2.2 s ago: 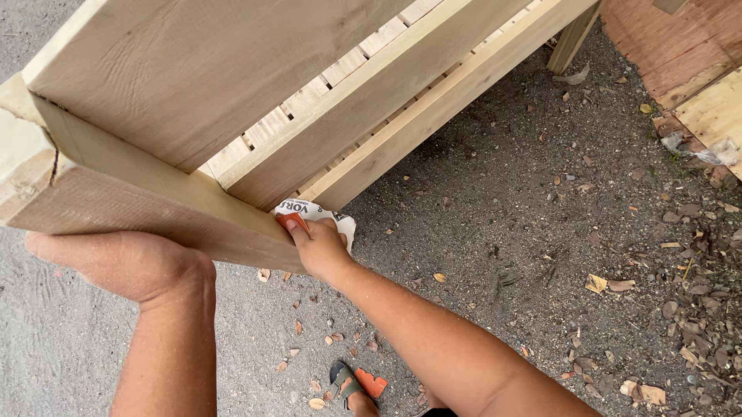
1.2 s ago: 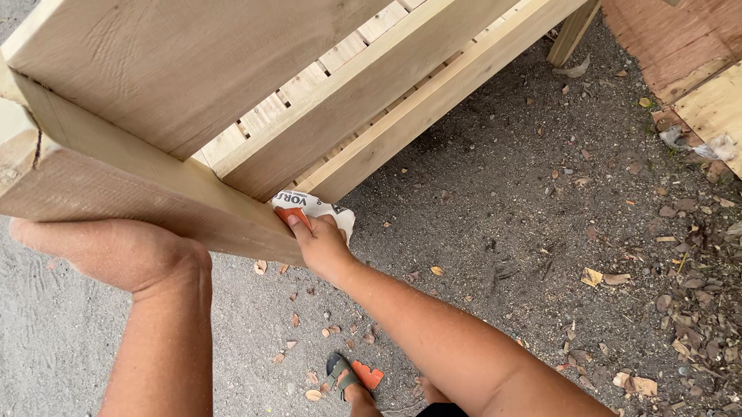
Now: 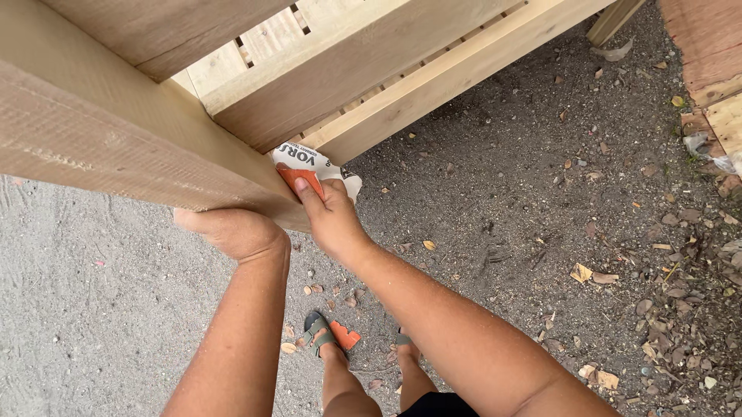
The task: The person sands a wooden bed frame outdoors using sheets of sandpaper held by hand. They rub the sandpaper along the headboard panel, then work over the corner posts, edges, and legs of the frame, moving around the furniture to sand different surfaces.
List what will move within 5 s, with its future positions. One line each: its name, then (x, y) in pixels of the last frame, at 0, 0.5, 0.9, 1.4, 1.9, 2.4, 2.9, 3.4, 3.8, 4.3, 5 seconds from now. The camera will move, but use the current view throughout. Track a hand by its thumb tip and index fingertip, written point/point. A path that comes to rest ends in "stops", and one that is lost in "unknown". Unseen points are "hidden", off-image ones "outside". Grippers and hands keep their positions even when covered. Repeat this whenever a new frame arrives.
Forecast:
orange sandpaper sheet with white printed back: (306, 169) (309, 152) (314, 153) (317, 151) (353, 180) (323, 238) (293, 177) (288, 172) (297, 185) (352, 231) (230, 119)
left hand: (176, 207)/(193, 171) (190, 201)/(208, 166) (218, 193)/(240, 163) (223, 191)/(232, 159) (178, 210)/(188, 177) (167, 213)/(175, 188) (171, 218)/(180, 191) (173, 208)/(183, 183) (176, 212)/(191, 182) (185, 207)/(198, 178) (211, 160)/(208, 132)
right hand: (290, 170)/(284, 171) (294, 170)/(294, 182) (302, 160)/(296, 167) (299, 150)/(289, 167) (356, 192)/(344, 183) (330, 238)/(313, 224) (276, 186)/(265, 175) (275, 182)/(266, 179) (294, 208)/(283, 185) (371, 212)/(348, 215) (207, 136)/(188, 116)

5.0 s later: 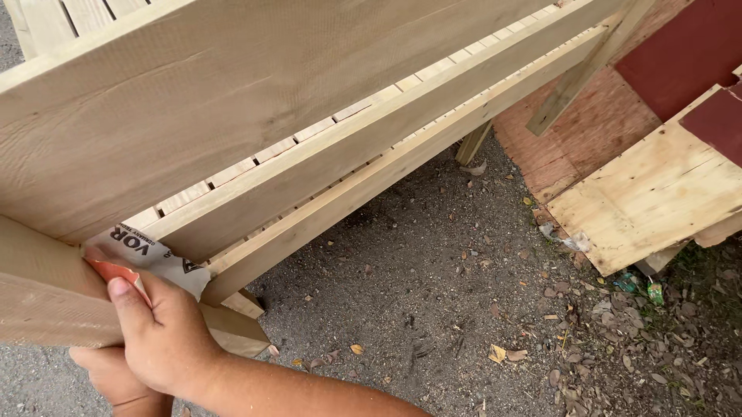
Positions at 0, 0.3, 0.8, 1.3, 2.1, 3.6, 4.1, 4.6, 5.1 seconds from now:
orange sandpaper sheet with white printed back: (139, 259) (163, 279) (214, 303) (236, 313) (230, 308) (215, 323) (227, 329) (232, 325) (233, 332)
left hand: (114, 297)/(114, 269) (113, 301)/(109, 287) (123, 313)/(134, 304) (136, 328)/(142, 313) (149, 340)/(153, 327) (100, 348)/(112, 320) (92, 352)/(104, 322) (95, 359)/(102, 330) (89, 368)/(98, 336)
right hand: (114, 277)/(97, 261) (152, 298)/(134, 275) (200, 309)/(191, 296) (225, 319)/(215, 306) (233, 332)/(224, 325) (230, 351)/(224, 328) (232, 362)/(226, 338) (224, 323)/(211, 330) (228, 331)/(215, 332)

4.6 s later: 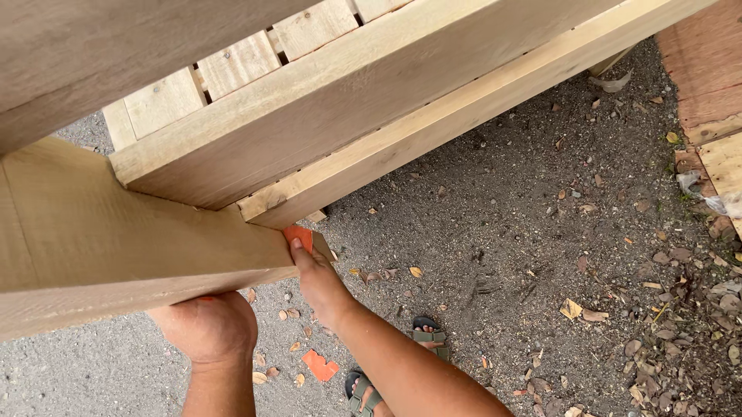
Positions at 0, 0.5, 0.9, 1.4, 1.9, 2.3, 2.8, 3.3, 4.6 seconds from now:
orange sandpaper sheet with white printed back: (299, 239) (299, 248) (299, 249) (297, 233) (303, 238) (302, 222) (315, 215) (323, 215) (307, 175)
left hand: (149, 271)/(158, 233) (144, 278)/(155, 239) (143, 277)/(153, 240) (139, 277)/(149, 237) (204, 273)/(213, 246) (224, 266)/(252, 230) (273, 257)/(251, 212) (272, 244)/(241, 195) (277, 253)/(241, 202)
right hand: (290, 237)/(276, 239) (294, 247)/(280, 244) (292, 247)/(280, 244) (288, 234)/(278, 236) (299, 244)/(289, 232) (304, 231)/(290, 226) (308, 218)/(286, 219) (314, 211)/(290, 204) (308, 184)/(278, 185)

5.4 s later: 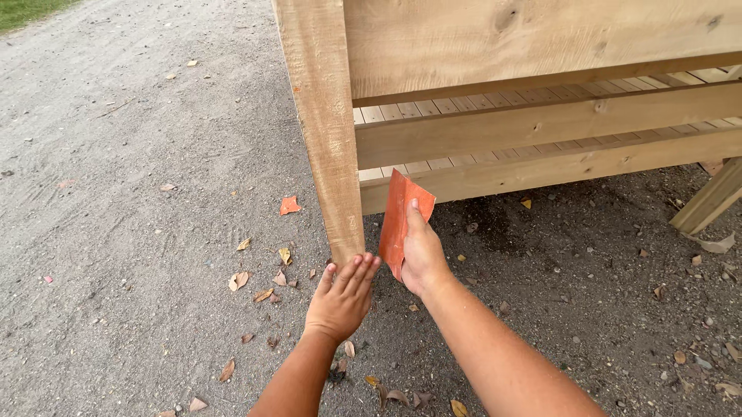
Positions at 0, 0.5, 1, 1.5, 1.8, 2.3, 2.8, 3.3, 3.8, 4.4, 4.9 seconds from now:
orange sandpaper sheet with white printed back: (402, 215) (375, 213) (350, 131) (347, 136) (350, 139) (354, 129) (361, 151) (369, 248) (371, 245) (374, 245) (396, 290)
left hand: (381, 276)/(390, 235) (348, 261)/(323, 229) (322, 179)/(289, 152) (319, 187)/(289, 160) (321, 186)/(288, 159) (323, 189)/(292, 161) (321, 191)/(293, 161) (321, 193)/(290, 167) (325, 192)/(295, 162) (320, 196)/(297, 164) (401, 301)/(374, 253)
right hand: (416, 200)/(393, 200) (371, 211)/(347, 205) (350, 133)/(316, 139) (345, 135)/(324, 137) (348, 132)/(326, 131) (351, 134)/(324, 147) (355, 151)/(332, 145) (365, 241)/(347, 234) (365, 234)/(348, 223) (364, 236)/(339, 236) (389, 291)/(391, 281)

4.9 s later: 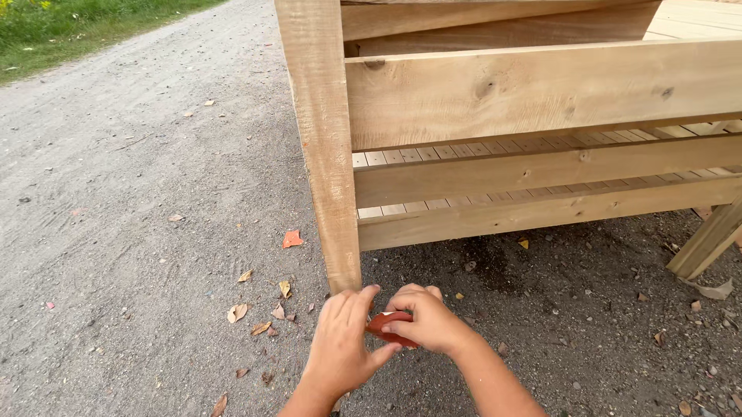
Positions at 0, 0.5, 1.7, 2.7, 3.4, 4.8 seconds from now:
orange sandpaper sheet with white printed back: (391, 327) (238, 235) (332, 258) (362, 267) (364, 263) (355, 314)
left hand: (395, 338)/(370, 289) (255, 269)/(248, 274) (348, 266)/(332, 221) (340, 217)/(298, 209) (356, 229)/(303, 207) (317, 267)/(316, 253)
right hand: (384, 327)/(387, 318) (352, 290)/(364, 246) (359, 265)/(358, 276) (375, 250)/(381, 251) (351, 272)/(361, 250) (354, 337)/(369, 305)

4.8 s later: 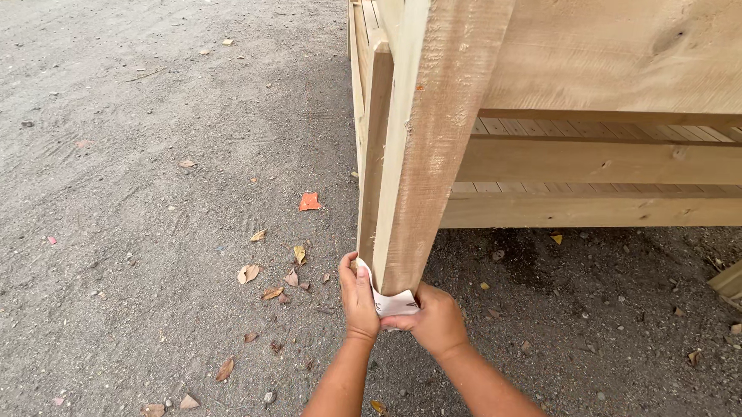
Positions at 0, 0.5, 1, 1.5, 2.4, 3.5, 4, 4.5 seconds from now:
orange sandpaper sheet with white printed back: (391, 300) (386, 307) (457, 186) (466, 154) (540, 128) hidden hidden hidden
left hand: (360, 246)/(356, 228) (356, 268)/(348, 267) (435, 174)/(425, 173) (399, 45)/(400, 57) outside unknown
right hand: (384, 323)/(402, 290) (395, 308)/(401, 299) (361, 280)/(438, 201) (452, 99)/(499, 90) (573, 58)/(567, 89) unknown

